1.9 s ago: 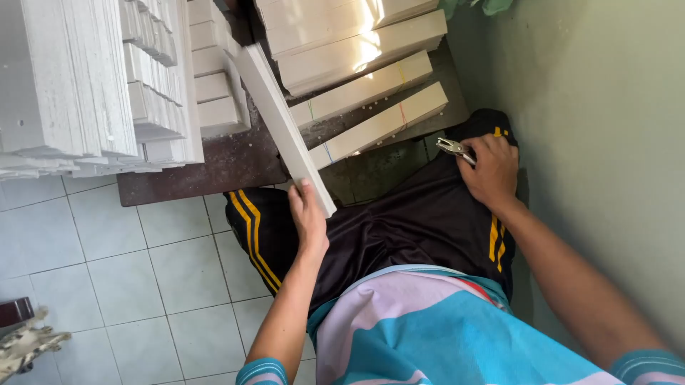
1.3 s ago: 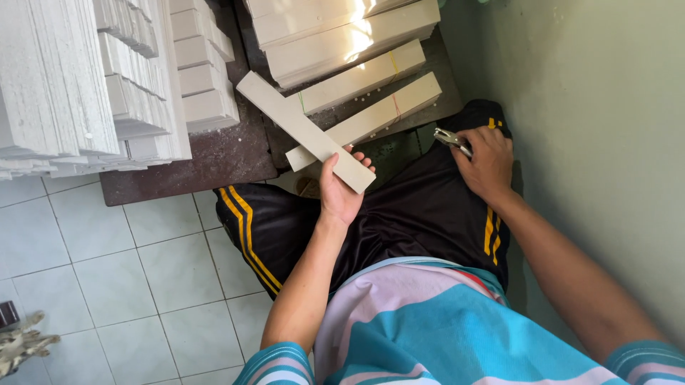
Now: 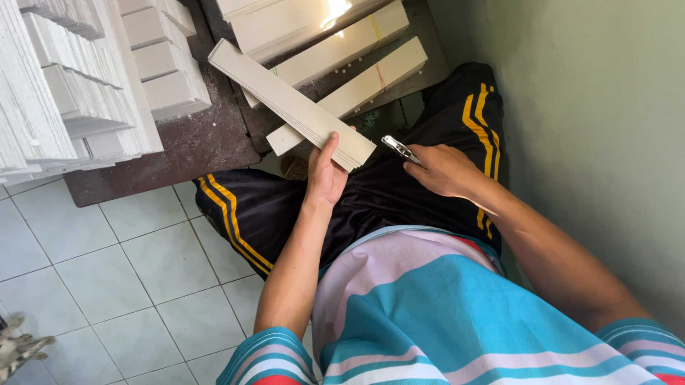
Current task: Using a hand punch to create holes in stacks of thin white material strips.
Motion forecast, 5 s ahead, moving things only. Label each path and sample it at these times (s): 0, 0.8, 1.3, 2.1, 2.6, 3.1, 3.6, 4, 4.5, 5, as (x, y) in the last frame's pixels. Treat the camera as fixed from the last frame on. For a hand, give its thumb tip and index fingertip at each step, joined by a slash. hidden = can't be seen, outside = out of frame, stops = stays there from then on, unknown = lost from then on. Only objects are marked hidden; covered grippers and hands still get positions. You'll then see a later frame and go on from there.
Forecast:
metal hand hole punch: (401, 150) (382, 153) (382, 151) (399, 146) (390, 155) (380, 155) (381, 151) (387, 150) (387, 158) (378, 156)
right hand: (406, 166)/(411, 169) (384, 165)/(393, 168) (380, 167)/(378, 164) (397, 163)/(413, 167) (389, 167)/(396, 172) (376, 170)/(381, 169) (380, 166)/(381, 162) (389, 162)/(395, 164) (387, 169)/(393, 173) (375, 169)/(381, 171)

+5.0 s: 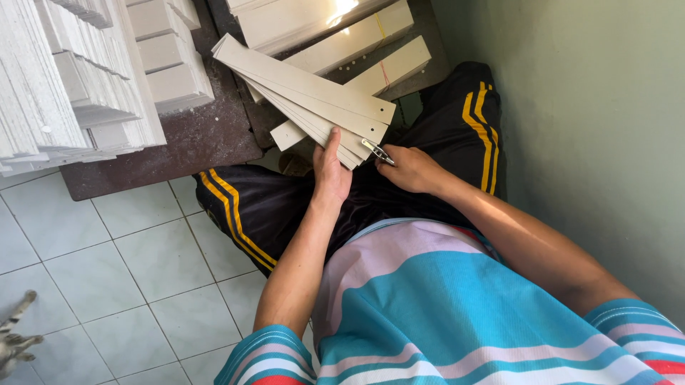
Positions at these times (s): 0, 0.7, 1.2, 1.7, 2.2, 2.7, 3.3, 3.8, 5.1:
metal hand hole punch: (380, 153) (382, 144) (392, 148) (381, 156) (376, 154) (380, 144) (394, 150) (386, 151) (374, 153)
right hand: (377, 165)/(383, 168) (387, 158)/(398, 154) (392, 162)/(403, 165) (379, 167)/(384, 172) (372, 171)/(372, 167) (385, 159)/(394, 158) (392, 162)/(403, 165) (384, 161)/(389, 166) (371, 171)/(370, 168)

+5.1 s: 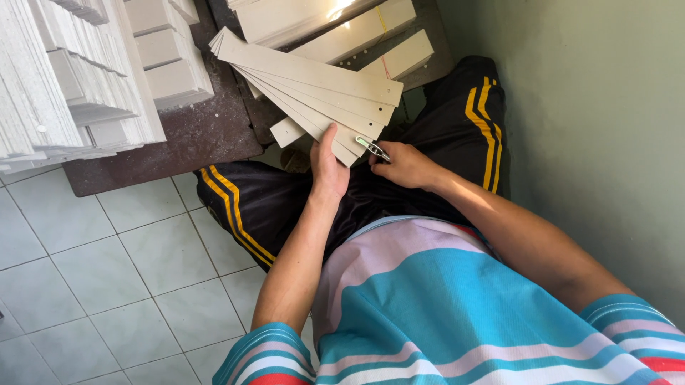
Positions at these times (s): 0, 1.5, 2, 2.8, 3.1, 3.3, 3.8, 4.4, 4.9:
metal hand hole punch: (376, 150) (389, 150) (386, 150) (377, 147) (377, 143) (380, 141) (380, 151) (372, 149) (376, 142)
right hand: (372, 168)/(372, 164) (390, 162)/(398, 168) (386, 163)/(391, 166) (375, 163)/(372, 161) (380, 156)/(387, 152) (382, 155)/(390, 154) (379, 163)/(386, 169) (369, 166)/(370, 164) (379, 156)/(392, 152)

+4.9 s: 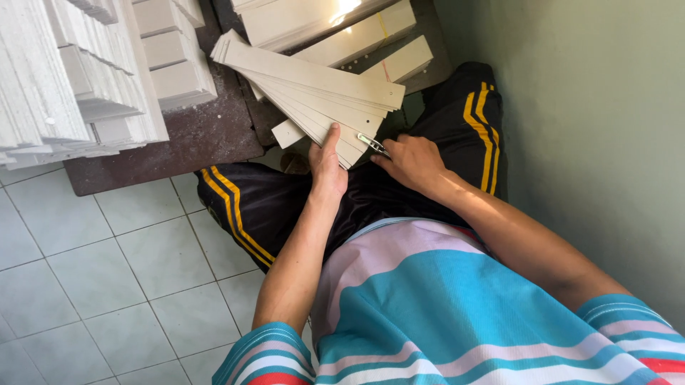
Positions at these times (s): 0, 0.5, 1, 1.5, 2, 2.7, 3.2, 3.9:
metal hand hole punch: (376, 145) (386, 150) (376, 156) (373, 152) (376, 148) (392, 146) (386, 149) (376, 152)
right hand: (379, 159)/(391, 155) (383, 163)/(397, 166) (373, 167)/(381, 174) (369, 169)/(369, 166) (377, 163)/(375, 159) (387, 160)/(401, 162) (385, 162)/(393, 166) (375, 164)/(382, 169)

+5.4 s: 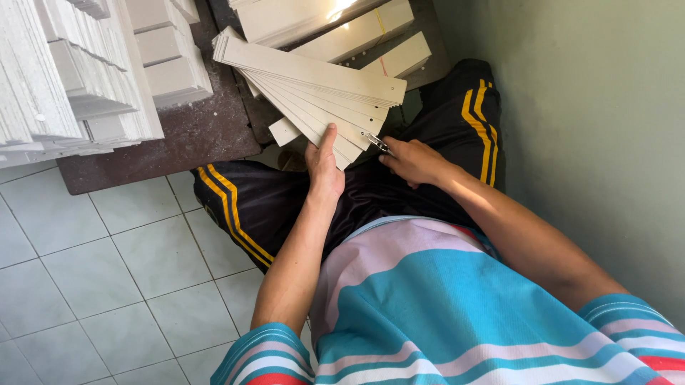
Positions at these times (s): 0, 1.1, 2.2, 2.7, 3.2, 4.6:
right hand: (383, 157)/(388, 161) (371, 161)/(377, 167) (378, 156)/(385, 160) (371, 165)/(375, 172) (369, 166)/(367, 162) (386, 164)/(391, 169)

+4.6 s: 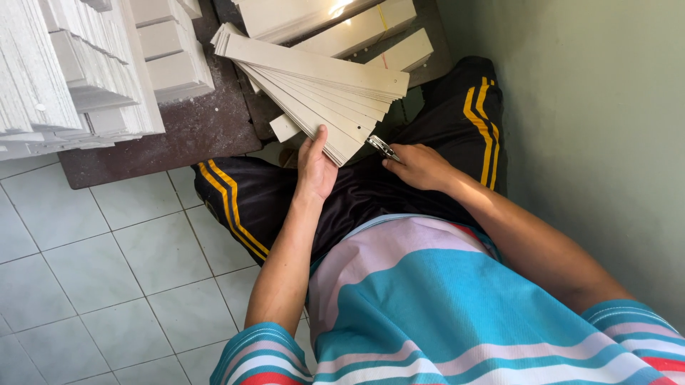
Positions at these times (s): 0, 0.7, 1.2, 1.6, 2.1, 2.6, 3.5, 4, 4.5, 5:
metal hand hole punch: (384, 149) (383, 149) (375, 152) (369, 148) (374, 141) (381, 142) (369, 147) (370, 145) (375, 140) (376, 151)
right hand: (386, 161)/(392, 167) (385, 161)/(389, 166) (373, 164)/(381, 169) (366, 164)/(367, 163) (374, 156)/(381, 152) (379, 155)/(394, 161) (367, 159)/(375, 162) (371, 162)/(367, 158) (376, 155)/(383, 158) (374, 163)/(383, 170)

